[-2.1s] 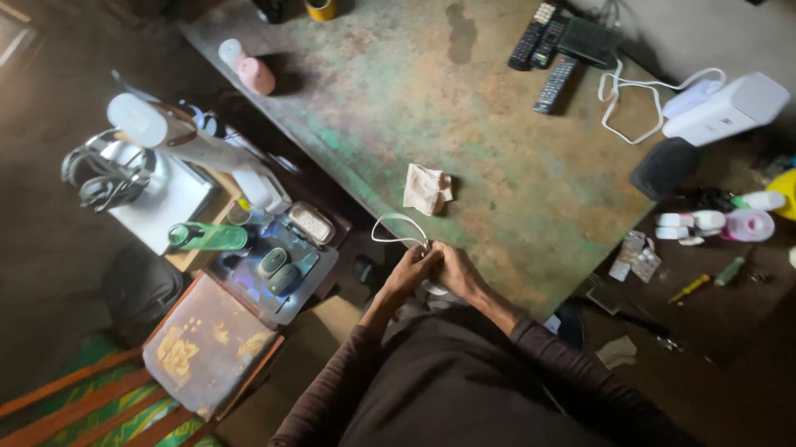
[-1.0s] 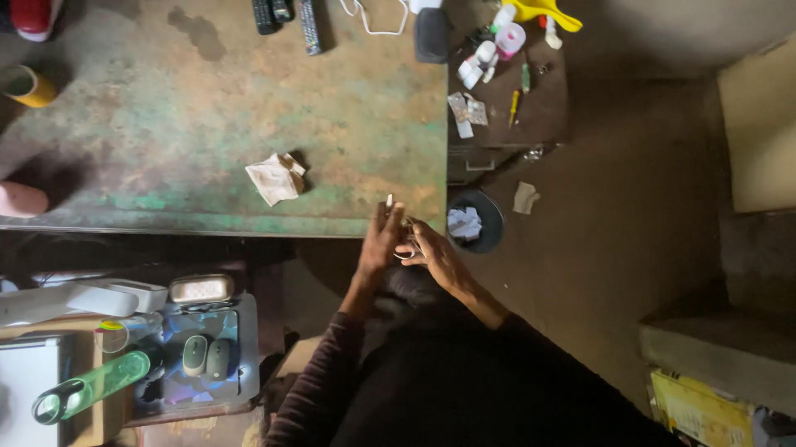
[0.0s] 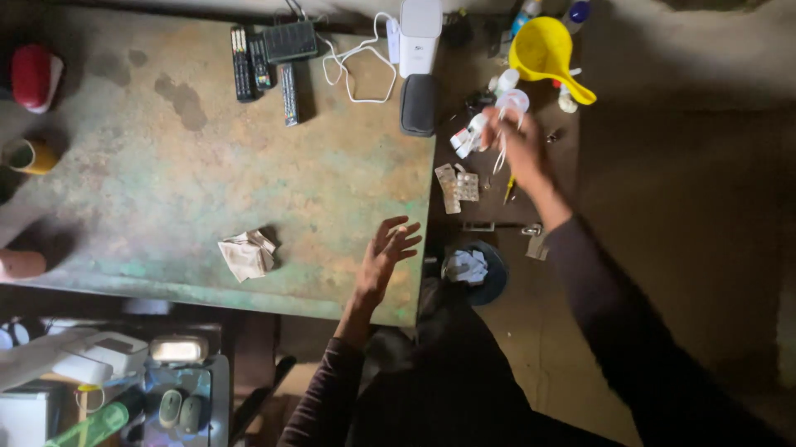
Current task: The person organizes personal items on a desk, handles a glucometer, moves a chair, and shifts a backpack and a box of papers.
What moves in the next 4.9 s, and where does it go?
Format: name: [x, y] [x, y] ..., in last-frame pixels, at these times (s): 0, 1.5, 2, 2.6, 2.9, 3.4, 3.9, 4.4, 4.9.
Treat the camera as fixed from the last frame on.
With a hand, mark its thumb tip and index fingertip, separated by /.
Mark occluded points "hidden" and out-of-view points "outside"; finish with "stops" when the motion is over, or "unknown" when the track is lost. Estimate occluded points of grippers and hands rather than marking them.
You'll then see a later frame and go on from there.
short white cable: [502, 145] [458, 70] stops
black zippered glucometer case: [418, 106] [433, 103] [409, 133] [301, 338] [305, 401] outside [154, 397] [103, 375] [95, 388]
left hand: [402, 230]/[408, 218] [388, 235]/[396, 236] [355, 282]/[363, 274] [291, 379]/[297, 357] outside outside [97, 425]/[132, 392] [44, 404]/[81, 367] outside/[32, 404]
right hand: [497, 119]/[488, 116] [426, 115]/[454, 90] [400, 155]/[432, 124] [308, 332]/[305, 316] [273, 403]/[280, 404] outside outside outside outside

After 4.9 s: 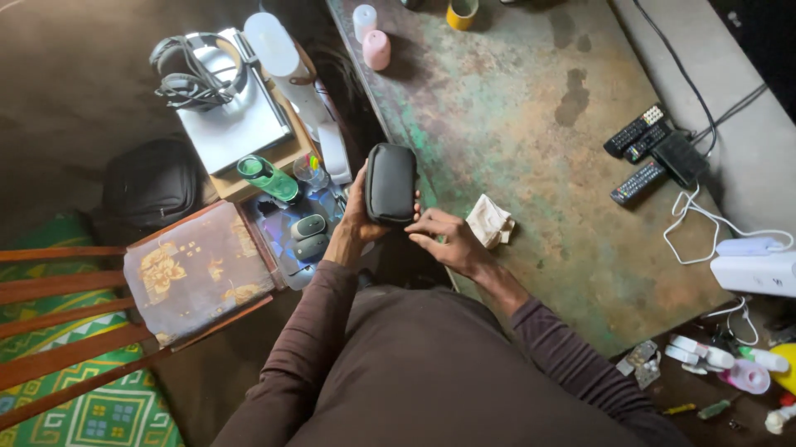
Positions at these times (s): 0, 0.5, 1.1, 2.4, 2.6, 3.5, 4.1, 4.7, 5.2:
black zippered glucometer case: [391, 184] [360, 200] [393, 207] [401, 188] [390, 198] [383, 212] [374, 195] [382, 189] [379, 177]
beige wiping cloth: [490, 221] [479, 210] [429, 135] [382, 232] [444, 148] [389, 177] [398, 164] [441, 195] [398, 199]
left hand: [365, 158]/[412, 168] [328, 175]/[381, 184] [375, 177]/[412, 208] [379, 188]/[387, 182] [371, 186]/[380, 180] [371, 196]/[377, 181] [359, 178]/[368, 172] [355, 174]/[368, 170] [364, 171]/[391, 173]
right hand: [414, 239]/[409, 230] [469, 232]/[475, 201] [432, 161]/[430, 150] [384, 247]/[371, 232] [434, 175]/[428, 163] [397, 191]/[372, 174] [404, 187]/[391, 162] [447, 182]/[433, 174] [373, 213]/[390, 178]

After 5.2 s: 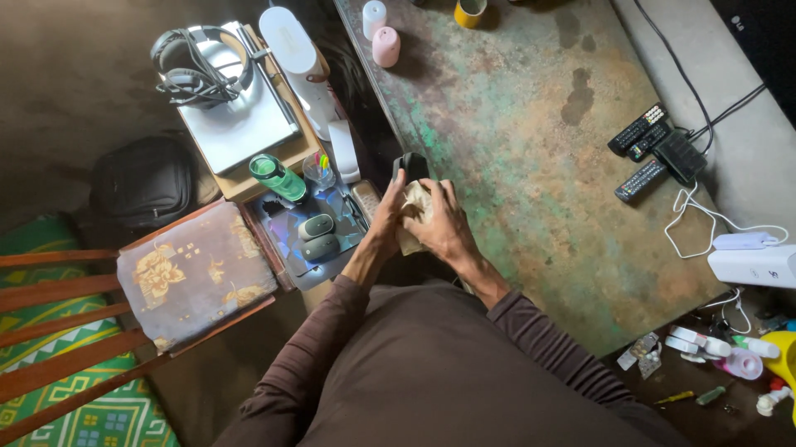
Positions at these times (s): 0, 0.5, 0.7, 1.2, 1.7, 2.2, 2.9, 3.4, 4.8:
black zippered glucometer case: [412, 180] [410, 186] [411, 186] [407, 185] [407, 179] [403, 178] [380, 196] [371, 185] [398, 222]
beige wiping cloth: [417, 202] [456, 205] [457, 206] [451, 195] [456, 197] [451, 197] [422, 213] [413, 242] [447, 245]
left hand: [398, 173]/[422, 176] [354, 166]/[386, 166] [354, 166]/[388, 167] [365, 167]/[391, 168] [358, 165]/[384, 164] [356, 165]/[378, 163] [364, 178]/[385, 176] [346, 169]/[379, 172] [400, 220]/[384, 219]
right hand: [406, 216]/[423, 181] [456, 193]/[455, 187] [459, 193]/[458, 186] [452, 186]/[451, 178] [461, 184]/[461, 177] [456, 182]/[453, 173] [431, 202]/[418, 186] [399, 223]/[403, 219] [418, 210]/[423, 224]

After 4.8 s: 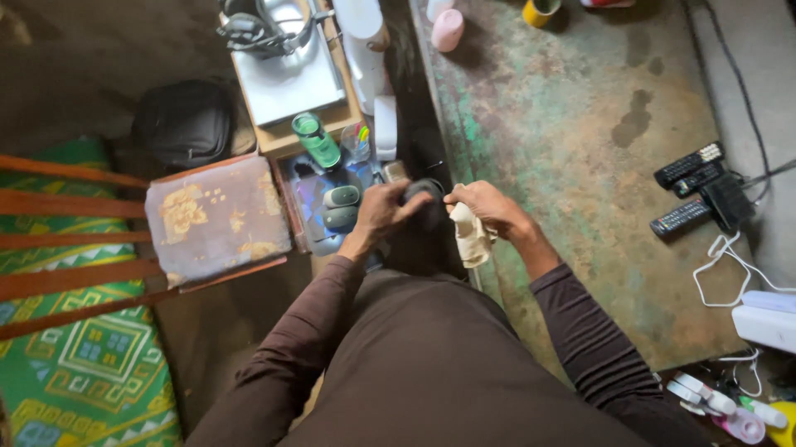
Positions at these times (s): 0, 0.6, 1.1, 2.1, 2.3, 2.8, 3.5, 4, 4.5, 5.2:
black zippered glucometer case: [423, 204] [325, 221] [278, 186] [320, 154] stops
beige wiping cloth: [470, 235] [422, 234] [392, 234] [398, 252] [426, 242] [523, 216] [556, 145] [550, 141] stops
left hand: [428, 199]/[412, 195] [309, 220]/[316, 218] [280, 192]/[275, 194] [305, 179]/[303, 186] [330, 170]/[334, 172] [526, 209]/[524, 207] [503, 171]/[499, 176] [444, 198]/[450, 202] [277, 265]/[293, 262] outside
right hand: [449, 192]/[450, 208] [399, 197]/[399, 210] [371, 199]/[372, 209] [397, 217]/[393, 223] [440, 218]/[435, 217] [555, 209]/[550, 203] [577, 143]/[577, 138] [529, 180]/[541, 168] [339, 256]/[338, 250] [131, 227]/[133, 224]

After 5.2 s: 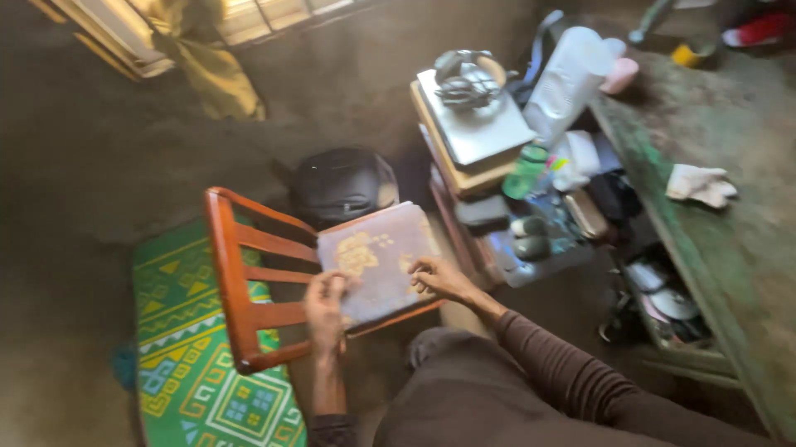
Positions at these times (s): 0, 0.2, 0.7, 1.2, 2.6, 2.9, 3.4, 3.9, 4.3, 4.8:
wooden chair with worn seat: [338, 276] [338, 276] [290, 248] [283, 241] [285, 276] [316, 381] outside outside outside outside
left hand: [339, 279]/[341, 274] [242, 262]/[205, 255] [226, 191]/[197, 168] [245, 157]/[247, 172] [285, 181]/[279, 197] [322, 253]/[320, 274] [468, 337]/[472, 348] [644, 390]/[640, 393] [702, 386]/[673, 393] [689, 391]/[669, 401]
right hand: [417, 278]/[411, 276] [344, 262]/[342, 261] [244, 288]/[253, 284] [230, 322]/[255, 331] [390, 425]/[372, 393] outside outside outside outside outside

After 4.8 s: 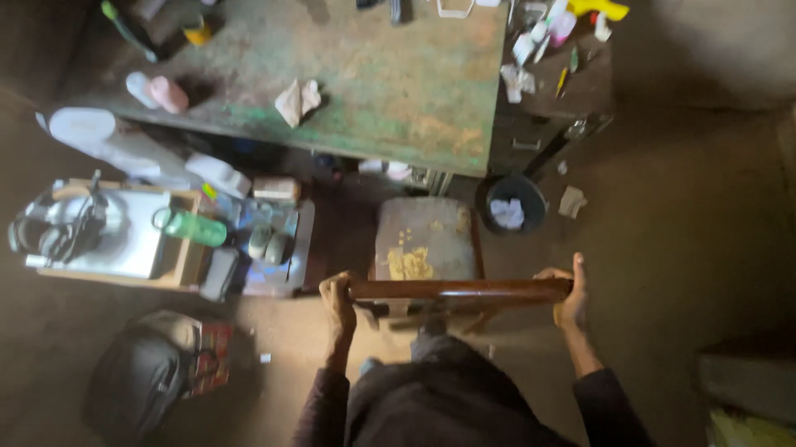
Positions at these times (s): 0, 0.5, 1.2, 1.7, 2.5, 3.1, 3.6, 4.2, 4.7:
wooden chair with worn seat: [433, 273] [439, 303] [428, 317] [426, 305] [427, 323] [426, 304] stops
left hand: [339, 276]/[346, 290] [343, 324]/[356, 322] [338, 368]/[351, 374] [339, 386]/[346, 395] [350, 406]/[365, 408] [335, 400]/[340, 383] outside outside outside
right hand: [587, 265]/[543, 283] [581, 304]/[542, 330] [556, 365]/[528, 379] [530, 378]/[517, 379] [551, 410]/[533, 414] [534, 380]/[520, 381] outside outside outside

